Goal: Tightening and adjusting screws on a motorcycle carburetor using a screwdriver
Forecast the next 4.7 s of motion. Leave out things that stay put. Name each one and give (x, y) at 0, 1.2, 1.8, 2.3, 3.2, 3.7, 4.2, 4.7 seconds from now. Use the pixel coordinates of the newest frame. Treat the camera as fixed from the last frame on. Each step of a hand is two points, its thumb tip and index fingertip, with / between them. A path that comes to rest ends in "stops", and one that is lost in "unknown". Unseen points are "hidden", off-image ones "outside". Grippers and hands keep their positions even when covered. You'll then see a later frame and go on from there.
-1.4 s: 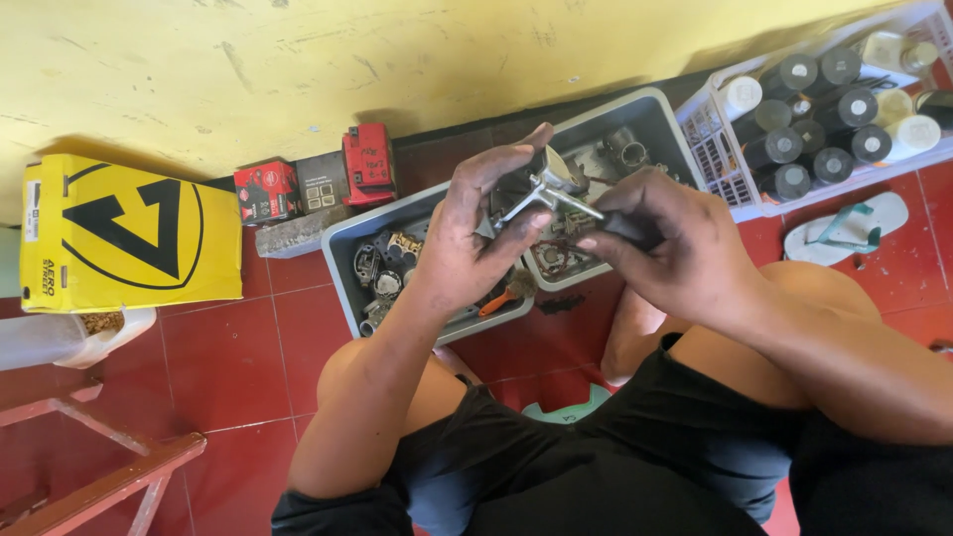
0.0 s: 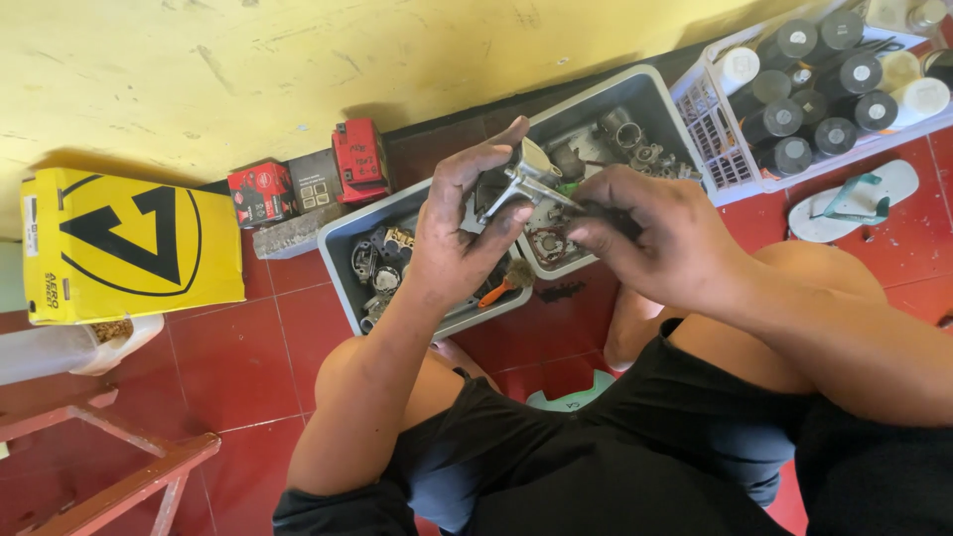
black-handled screwdriver: (593, 213) (588, 209) (578, 203) (572, 204) (591, 212) (571, 214) (592, 211) (594, 196)
left hand: (533, 206)/(510, 155) (529, 205)/(507, 159) (530, 214)/(515, 178) (527, 213)/(512, 178) (531, 221)/(512, 187) (522, 214)/(504, 187) (537, 212)/(510, 162) (536, 206)/(510, 143)
right hand: (575, 232)/(578, 205) (590, 204)/(569, 213) (581, 218)/(566, 197) (580, 214)/(561, 211) (574, 232)/(581, 200) (584, 204)/(580, 262) (575, 232)/(578, 217) (585, 211)/(600, 191)

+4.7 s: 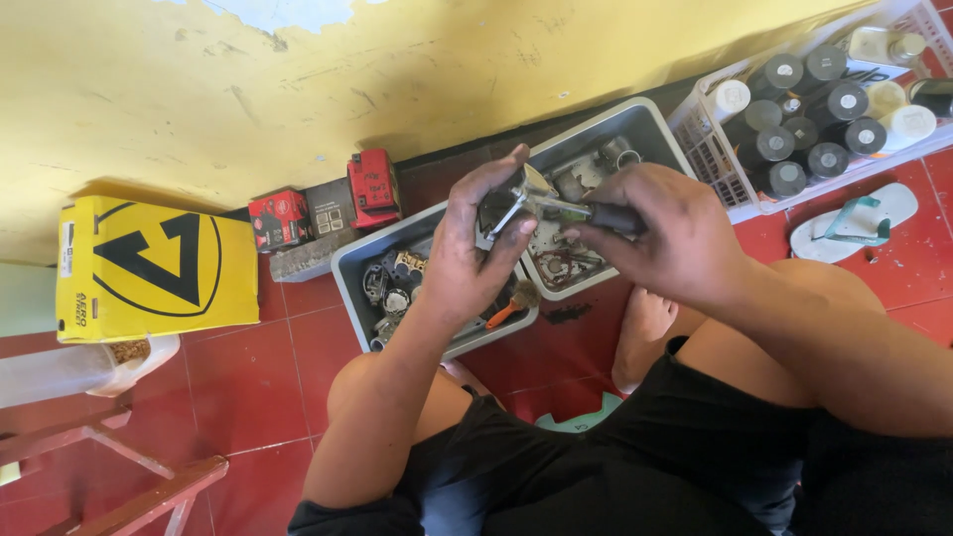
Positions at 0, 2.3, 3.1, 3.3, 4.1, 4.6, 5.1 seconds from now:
metal carburetor body with green collar: (514, 204) (568, 119) (496, 170) (510, 183) (533, 197) (582, 191) (510, 181)
gray metal carburetor float bowl: hidden (701, 40) (558, 110) (549, 90) (561, 102) (641, 39) (583, 110)
black-handled screwdriver: (590, 213) (790, 35) (593, 55) (595, 34) (627, 47) (723, 10) (627, 77)
left hand: (535, 221)/(511, 164) (604, 152)/(531, 67) (558, 192)/(451, 114) (585, 228)/(448, 150) (480, 217)/(427, 143) (589, 246)/(545, 138) (526, 230)/(486, 151)
right hand: (582, 227)/(596, 207) (712, 19)/(733, 26) (572, 93)/(569, 114) (587, 57)/(543, 83) (613, 70)/(557, 79) (697, 33)/(647, 26) (591, 144)/(581, 95)

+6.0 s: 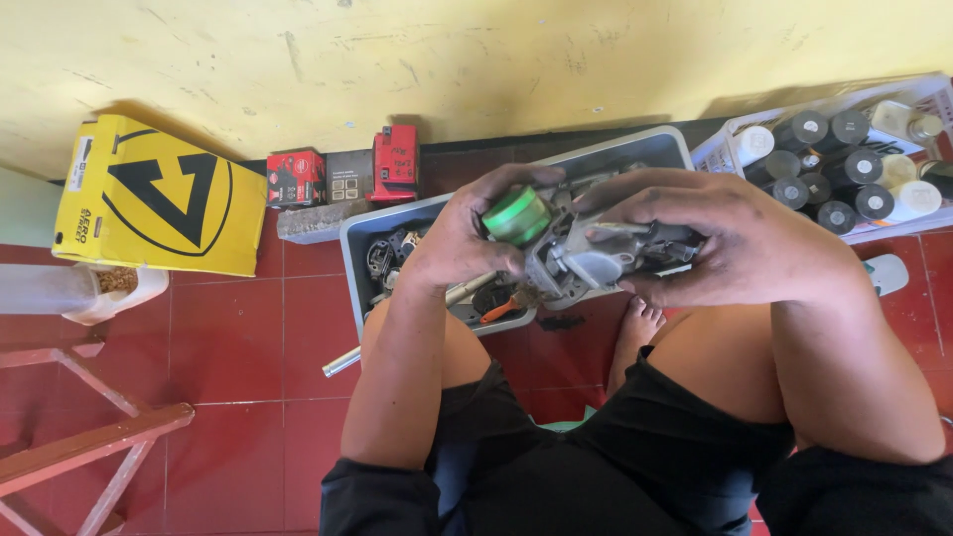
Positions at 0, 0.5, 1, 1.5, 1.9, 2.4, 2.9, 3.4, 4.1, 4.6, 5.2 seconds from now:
metal carburetor body with green collar: (548, 238) (543, 229) (535, 219) (513, 201) (518, 196) (524, 213) (554, 188) (543, 242) (553, 272) (520, 284) (544, 318)
gray metal carburetor float bowl: (596, 253) (584, 242) (571, 238) (544, 220) (545, 216) (527, 168) (565, 137) (543, 191) (552, 219) (529, 231) (570, 278)
black-handled screwdriver: (652, 232) (646, 213) (619, 228) (598, 211) (607, 204) (553, 243) (588, 232) (596, 282) (606, 317) (579, 306) (594, 347)
left hand: (520, 266)/(556, 179) (513, 224)/(541, 144) (522, 222)/(521, 136) (503, 192)/(501, 141) (502, 179)/(503, 149) (461, 153)/(503, 132) (492, 175)/(510, 152) (517, 245)/(524, 144) (501, 242)/(534, 178) (465, 220)/(517, 185) (495, 260)/(546, 181)
right hand: (622, 292)/(593, 233) (611, 288)/(599, 209) (594, 288)/(585, 227) (564, 269)/(560, 186) (564, 262)/(562, 166) (536, 284)/(544, 161) (558, 240)/(597, 114) (548, 290)/(564, 180) (550, 350)/(591, 199) (548, 314)/(563, 216) (552, 335)/(550, 245)

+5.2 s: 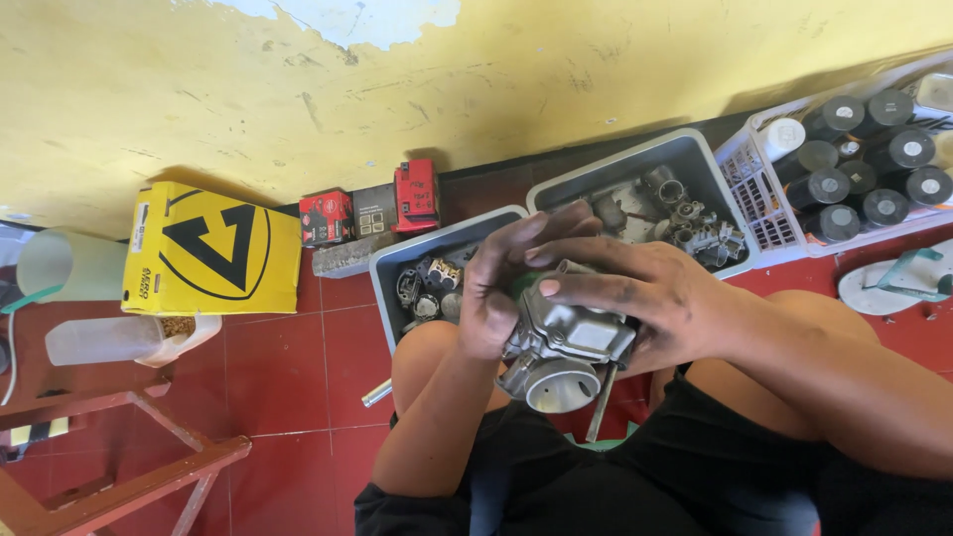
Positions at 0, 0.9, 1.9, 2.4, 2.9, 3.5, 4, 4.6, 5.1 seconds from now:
metal carburetor body with green collar: (554, 357) (573, 256) (496, 197) (477, 213) (478, 225) (518, 222) (538, 224) (525, 192) (506, 187)
gray metal carburetor float bowl: (578, 316) (588, 193) (544, 187) (527, 184) (537, 210) (579, 221) (596, 220) hidden hidden
black-handled screwdriver: (609, 381) (628, 259) (581, 214) (604, 199) (590, 197) (612, 212) (611, 197) (620, 182) (581, 223)
left hand: (499, 305)/(543, 225) (492, 303)/(551, 173) (515, 252)/(467, 161) (406, 267)/(494, 178) (392, 246)/(543, 196) (440, 209)/(552, 193) (432, 204)/(574, 234) (510, 214)/(496, 166) (525, 196)/(474, 180)
right hand: (569, 369)/(554, 285) (592, 296)/(579, 172) (572, 240)/(557, 184) (598, 225)/(593, 198) (597, 219)/(575, 194) (575, 275)/(588, 196) (586, 262)/(586, 184) (600, 216)/(599, 169) (553, 234)/(563, 203)

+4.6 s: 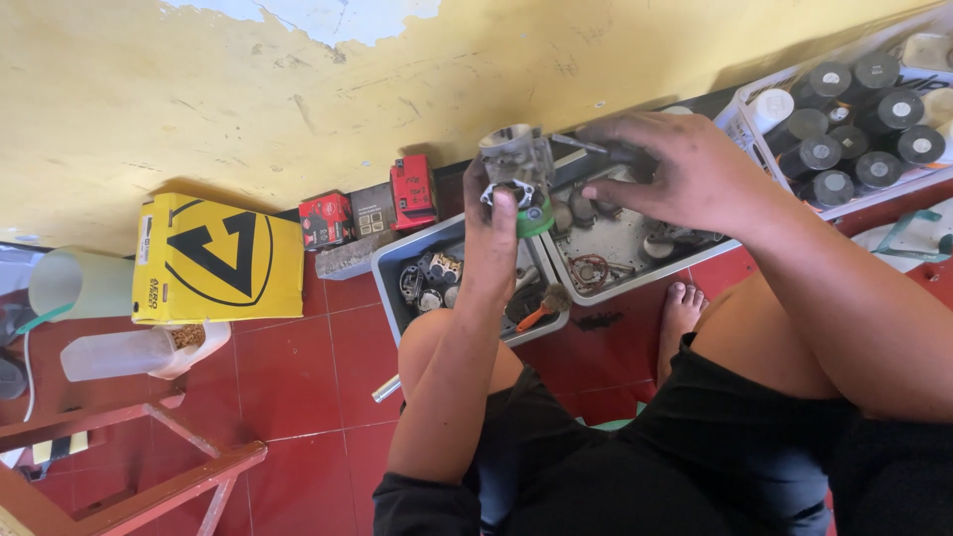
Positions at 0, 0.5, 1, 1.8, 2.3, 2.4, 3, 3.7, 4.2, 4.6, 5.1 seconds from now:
metal carburetor body with green collar: (517, 171) (498, 167) (496, 178) (485, 180) (485, 286) (495, 298) (508, 334) (489, 281) (483, 290) (523, 208) (533, 184)
gray metal carburetor float bowl: hidden hidden hidden hidden (422, 274) (433, 297) (438, 346) (429, 250) (422, 269) (468, 175) (489, 181)
black-handled screwdriver: (608, 152) (572, 196) (575, 201) (570, 211) (567, 265) (571, 263) (587, 278) (587, 260) (583, 261) (628, 178) (619, 209)
left hand: (502, 191)/(487, 149) (516, 172)/(467, 164) (526, 188)/(461, 178) (539, 193)/(442, 174) (510, 272)/(399, 223) (502, 274)/(392, 224) (506, 356)/(392, 283) (536, 320)/(422, 242) (539, 333)/(423, 247) (567, 294)/(449, 198) (541, 225)/(478, 141)
right hand: (591, 188)/(586, 141) (546, 209)/(553, 177) (554, 204)/(558, 185) (555, 203)/(554, 186) (568, 283)/(551, 298) (569, 276)/(555, 301) (571, 295)/(554, 314) (564, 277)/(559, 282) (571, 271)/(560, 291) (614, 212)/(605, 232) (592, 217)/(601, 206)

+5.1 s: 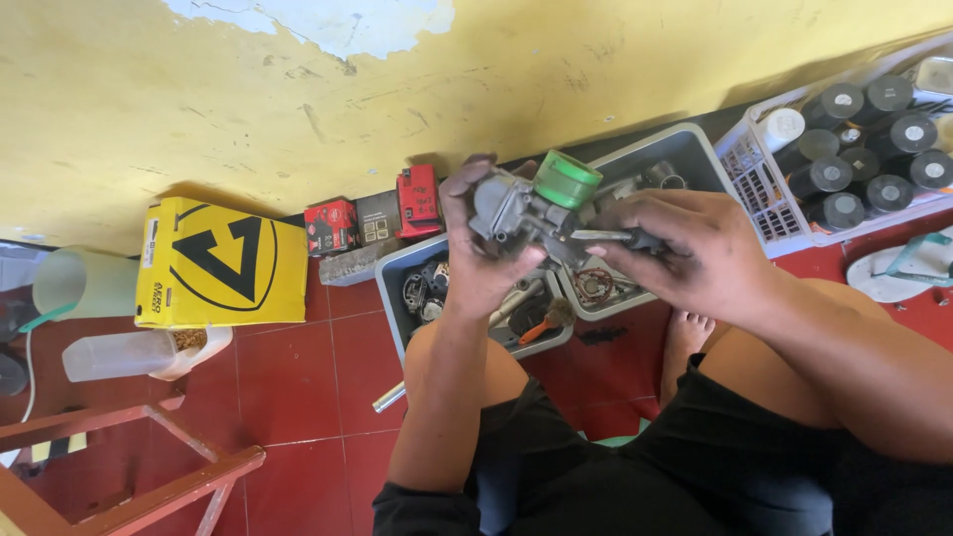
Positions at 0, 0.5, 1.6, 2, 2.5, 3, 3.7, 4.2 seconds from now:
metal carburetor body with green collar: (542, 208) (538, 220) (543, 226) (544, 211) (584, 267) (580, 245) (569, 199) (594, 234)
gray metal carburetor float bowl: (497, 204) (490, 235) (494, 240) (499, 225) (534, 277) (539, 251) (524, 211) (553, 252)
black-handled screwdriver: (628, 237) (625, 205) (629, 194) (634, 196) (642, 208) (605, 187) (623, 161) (634, 174)
left hand: (549, 250)/(486, 164) (563, 246)/(487, 216) (563, 250)/(494, 240) (557, 235)/(490, 213) (600, 298)/(549, 314) (607, 289)/(564, 200) (578, 231)/(513, 163) (614, 288)/(545, 210)
right hand: (601, 243)/(611, 233) (611, 216)/(613, 218) (609, 205)/(604, 209) (597, 206)/(612, 190) (626, 295)/(603, 226) (602, 268)/(605, 205) (576, 198)/(585, 166) (602, 252)/(615, 182)

